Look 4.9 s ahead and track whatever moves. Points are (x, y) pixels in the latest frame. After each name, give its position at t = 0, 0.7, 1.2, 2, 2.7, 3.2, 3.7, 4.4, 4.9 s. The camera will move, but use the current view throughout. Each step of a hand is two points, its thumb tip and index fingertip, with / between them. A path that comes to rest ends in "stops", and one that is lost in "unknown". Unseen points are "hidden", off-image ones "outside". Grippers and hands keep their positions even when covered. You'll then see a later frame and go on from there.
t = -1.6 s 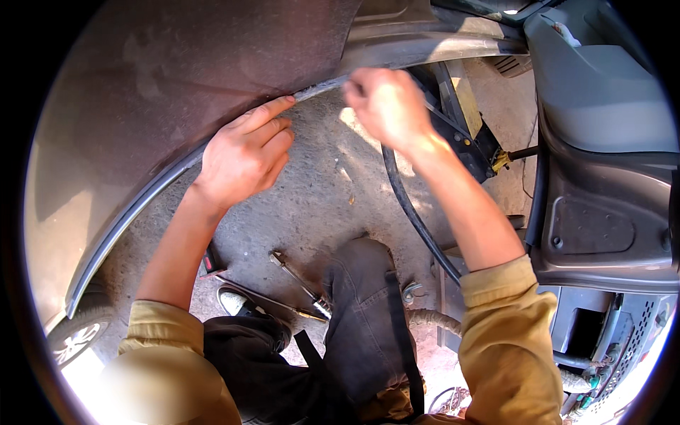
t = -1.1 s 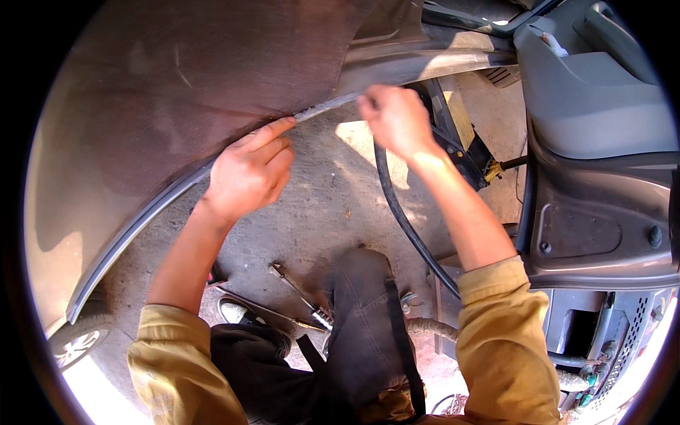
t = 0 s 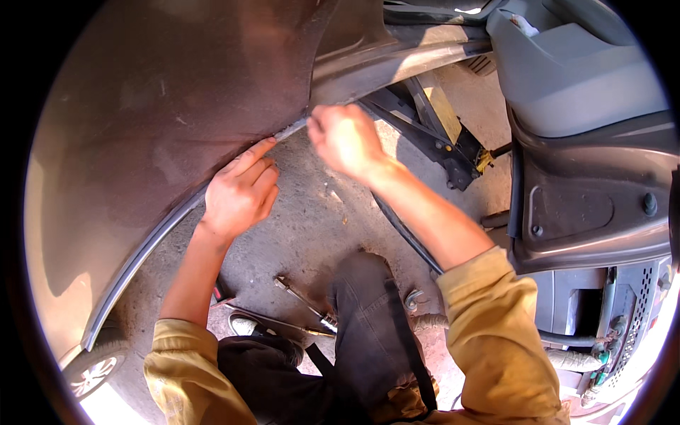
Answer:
small gray sandpaper strip: hidden (329, 113) (349, 109) hidden hidden hidden (325, 120) (316, 123) (318, 116)
right hand: (316, 124)/(320, 129) (328, 116)/(334, 121) (335, 115)/(342, 120) (331, 115)/(339, 120) (330, 117)/(335, 123) (324, 126)/(333, 132) (331, 119)/(341, 123) (322, 121)/(328, 125) (325, 116)/(331, 123)

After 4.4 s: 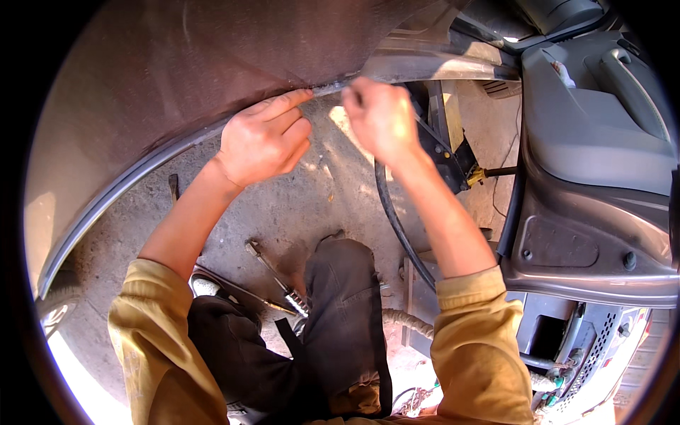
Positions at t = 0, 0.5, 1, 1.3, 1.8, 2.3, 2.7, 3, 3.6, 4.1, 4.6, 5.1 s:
small gray sandpaper strip: (351, 91) (354, 86) (374, 83) (385, 81) (371, 82) hidden hidden hidden (377, 84) (383, 81) (372, 84) (361, 87)
left hand: (302, 132)/(300, 132) (296, 126)/(301, 130) (296, 125)/(303, 129) (297, 124)/(303, 127) (313, 147)/(313, 142) (288, 150)/(299, 139) (283, 143)/(291, 133) (283, 140)/(291, 134) (289, 140)/(294, 138) (291, 138)/(298, 138) unknown
right hand: (359, 92)/(361, 99) (362, 88)/(364, 97) (362, 89)/(362, 97) (374, 83)/(374, 93) (366, 80)/(368, 85) (360, 80)/(363, 83) (366, 86)/(367, 91) (356, 94)/(359, 104) (370, 87)/(372, 89) (374, 88)/(375, 95) (365, 86)/(371, 102) (361, 86)/(364, 105)

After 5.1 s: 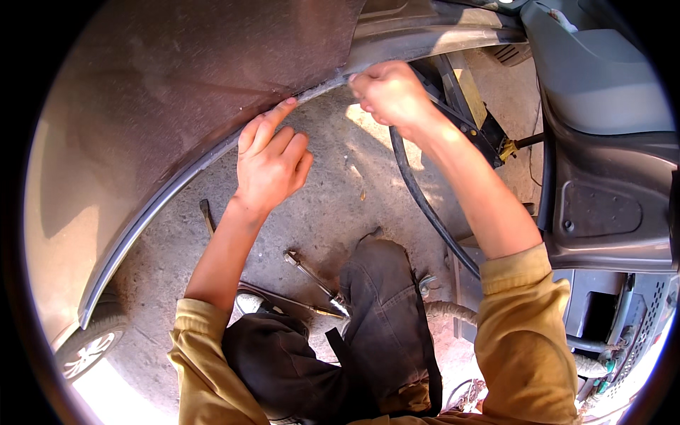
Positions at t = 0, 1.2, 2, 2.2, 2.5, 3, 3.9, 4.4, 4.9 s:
small gray sandpaper strip: (351, 78) (342, 85) (355, 84) (333, 94) (356, 79) (381, 68) (362, 76) hidden hidden
right hand: (351, 77)/(358, 95) (351, 80)/(358, 95) (351, 86)/(349, 97) (343, 91)/(342, 99) (350, 86)/(348, 97) (370, 75)/(368, 91) (359, 83)/(361, 93) (360, 84)/(365, 90) (361, 83)/(365, 88)

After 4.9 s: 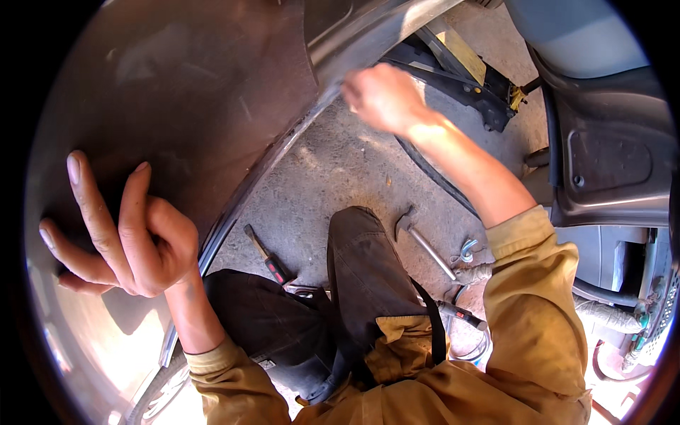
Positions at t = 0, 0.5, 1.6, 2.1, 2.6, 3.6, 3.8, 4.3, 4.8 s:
slide hammer dent puller gun: (448, 309) (448, 309) (448, 309) (448, 309) (448, 309) (448, 309) (416, 248) (411, 231) (530, 323)
small gray sandpaper strip: hidden hidden hidden hidden (388, 214) (361, 213) stops
left hand: (126, 193)/(141, 157) (130, 200)/(144, 168) (340, 170)/(338, 147) (340, 164)/(334, 159) (263, 265)/(265, 256) (361, 276)/(358, 290) (365, 270)/(367, 284) (372, 262)/(379, 268) (446, 202)/(463, 249)
right hand: (341, 97)/(347, 98) (347, 91)/(351, 95) (407, 294)/(408, 302) (407, 250)/(408, 249) (387, 219)/(387, 220) (459, 318)/(458, 318) (454, 322)/(452, 324) (467, 325)/(464, 331) outside

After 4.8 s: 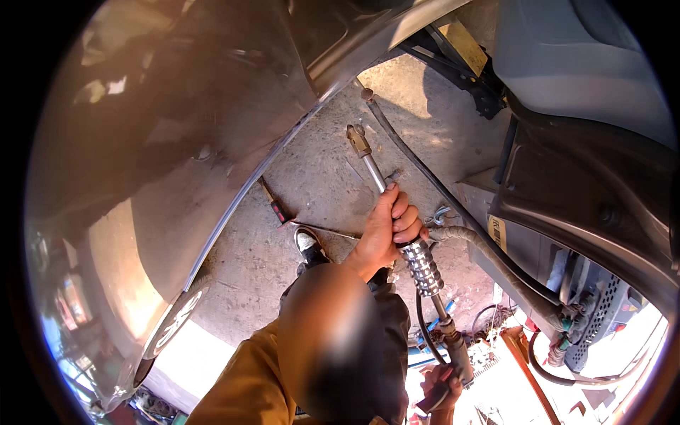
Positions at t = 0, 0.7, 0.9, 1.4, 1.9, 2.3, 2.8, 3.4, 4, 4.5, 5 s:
slide hammer dent puller gun: (421, 266) (410, 241) (418, 217) (422, 201) (412, 215) (410, 223) (407, 222) (410, 210) (402, 205) (399, 209) (393, 210)
left hand: (388, 182)/(394, 212) (357, 157)/(384, 183) (361, 148)/(390, 167) (376, 123)/(388, 145) (387, 141)/(395, 155) (371, 130)/(381, 143) (362, 129)/(373, 141) (358, 121)/(360, 131) (351, 119)/(353, 127) stops
right hand: (454, 376)/(446, 369) (444, 395)/(448, 370) (466, 374)/(467, 349) (476, 368)/(474, 342) (481, 374)/(476, 351) (473, 384)/(475, 354) (466, 393)/(472, 360) (460, 416)/(471, 387) (427, 424)/(442, 408) (421, 422)/(428, 415) (410, 423)/(435, 390)

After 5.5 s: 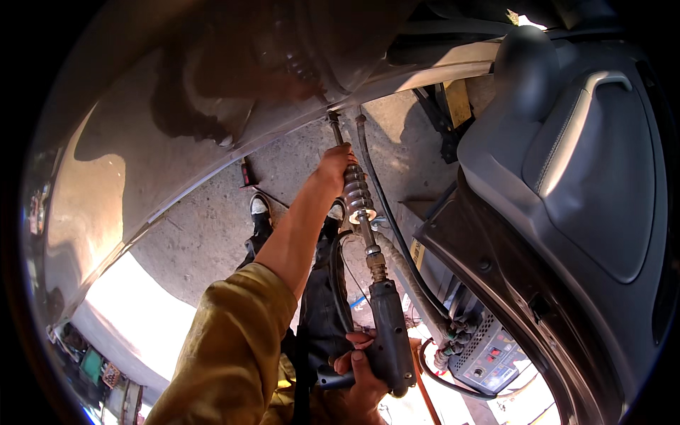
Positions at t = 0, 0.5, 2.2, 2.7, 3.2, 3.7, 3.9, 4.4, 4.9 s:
slide hammer dent puller gun: (364, 223) (362, 222) (375, 218) (386, 239) (377, 233) (366, 230) (363, 228) (362, 218) (369, 225)
left hand: (349, 142)/(348, 150) (346, 140)/(344, 148) (357, 138)/(356, 150) (359, 170)/(371, 188) (351, 162)/(362, 179) (341, 156)/(352, 175) (340, 155)/(351, 174) (340, 118)/(343, 135) (362, 152)/(359, 160)
right hand: (353, 351)/(366, 338) (352, 349)/(363, 341) (374, 347)/(382, 339) (380, 350)/(386, 343) (371, 346)/(379, 335) (359, 347)/(363, 341) (353, 348)/(354, 346) (357, 351)/(366, 342) (362, 349)/(372, 340)

